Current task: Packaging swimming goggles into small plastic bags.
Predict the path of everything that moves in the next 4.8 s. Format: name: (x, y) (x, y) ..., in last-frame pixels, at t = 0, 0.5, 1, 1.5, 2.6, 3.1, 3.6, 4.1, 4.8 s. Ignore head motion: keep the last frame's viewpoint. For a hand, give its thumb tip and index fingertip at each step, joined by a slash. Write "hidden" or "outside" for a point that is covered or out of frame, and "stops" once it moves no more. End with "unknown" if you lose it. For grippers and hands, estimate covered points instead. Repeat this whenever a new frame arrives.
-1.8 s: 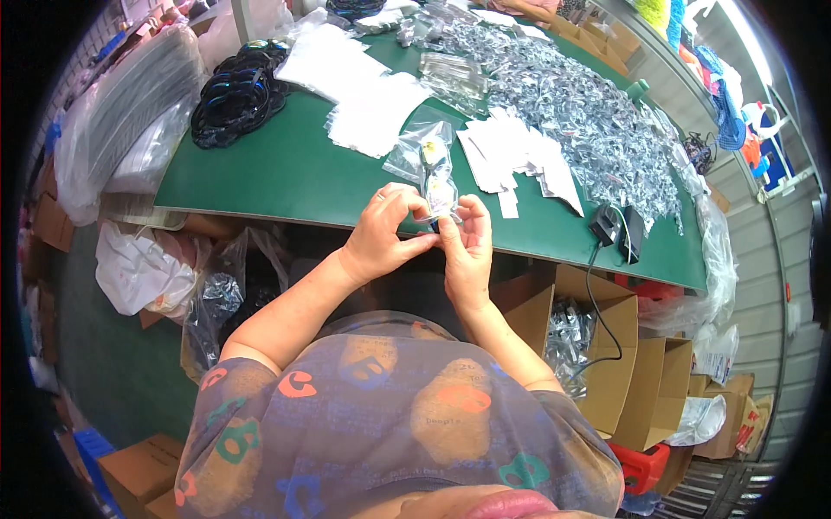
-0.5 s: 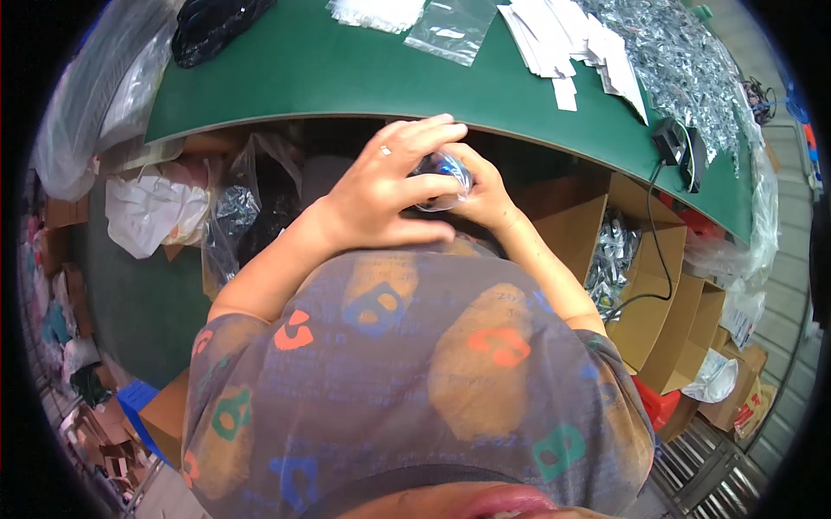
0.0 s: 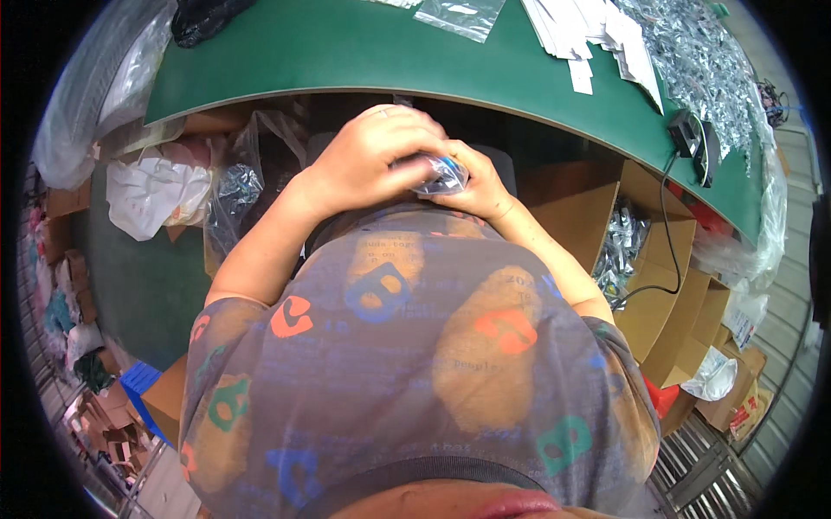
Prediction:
clear plastic bag with goggles inside: (443, 175) (447, 171) (478, 169) (482, 164) (477, 157) stops
left hand: (431, 169)/(440, 153) (433, 201)/(441, 182) (469, 171)/(467, 162) (468, 166)/(466, 152) (466, 157)/(469, 89) (472, 159)/(475, 90) (477, 163)/(482, 93) (479, 162)/(484, 95) (479, 162)/(493, 94)
right hand: (429, 197)/(430, 154) (428, 197)/(431, 152) (487, 174)/(488, 156) (512, 153)/(509, 150) (513, 149)/(511, 149) (502, 152)/(501, 149) (493, 152)/(495, 146) stops

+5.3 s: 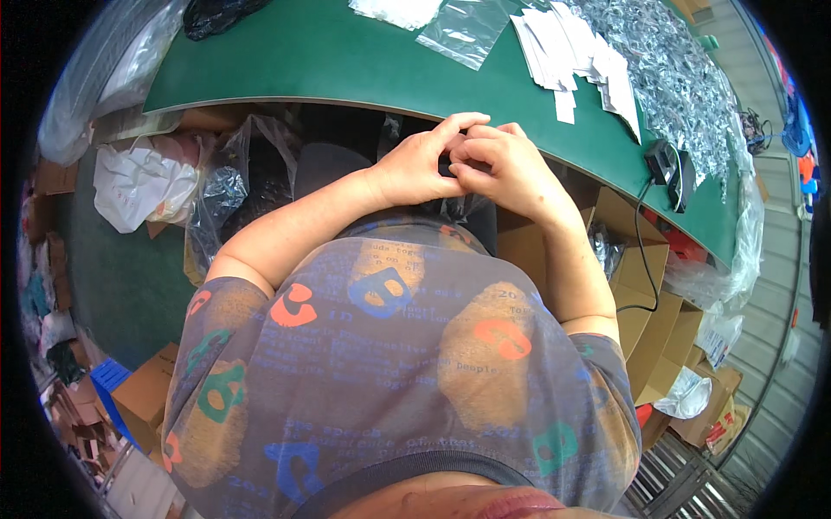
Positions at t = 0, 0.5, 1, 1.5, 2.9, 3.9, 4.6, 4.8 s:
clear plastic bag with goggles inside: (458, 188) (467, 189) (550, 236) hidden hidden hidden hidden hidden
bunch of black swimming goggles: hidden hidden hidden hidden outside (309, 25) stops
left hand: (469, 186)/(483, 119) (466, 179)/(470, 167) (423, 129)/(412, 122) outside outside outside unknown
right hand: (462, 175)/(467, 167) (484, 174)/(486, 166) (584, 244)/(584, 240) (591, 252)/(601, 237) (501, 153)/(498, 140) (502, 150)/(498, 138) (502, 152)/(499, 140) (499, 115)/(509, 73)

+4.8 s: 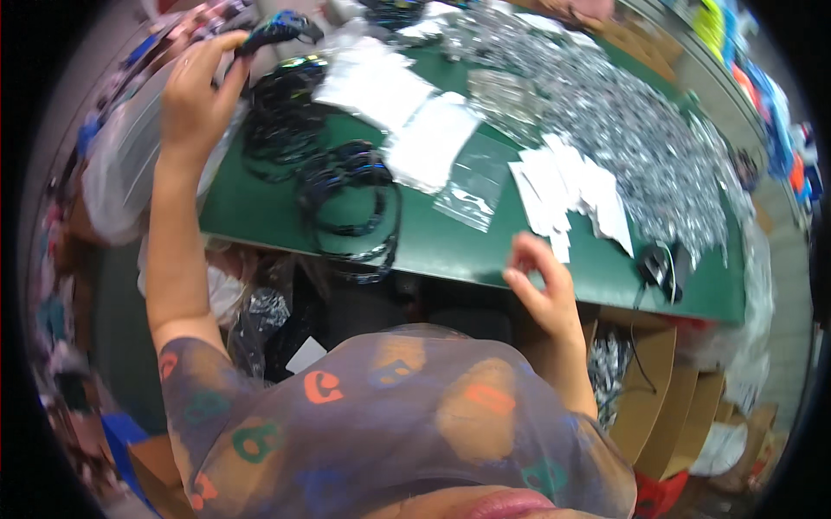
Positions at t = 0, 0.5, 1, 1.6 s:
black goggles with blue lenses: (277, 31) (464, 265) (431, 240) (429, 214)
left hand: (243, 58)/(245, 36) (453, 268)/(470, 272) (431, 243)/(453, 232) (431, 215)/(452, 199)
right hand: (506, 280)/(514, 241) (492, 260)/(488, 236) (517, 135)/(530, 123) (545, 128)/(534, 101)

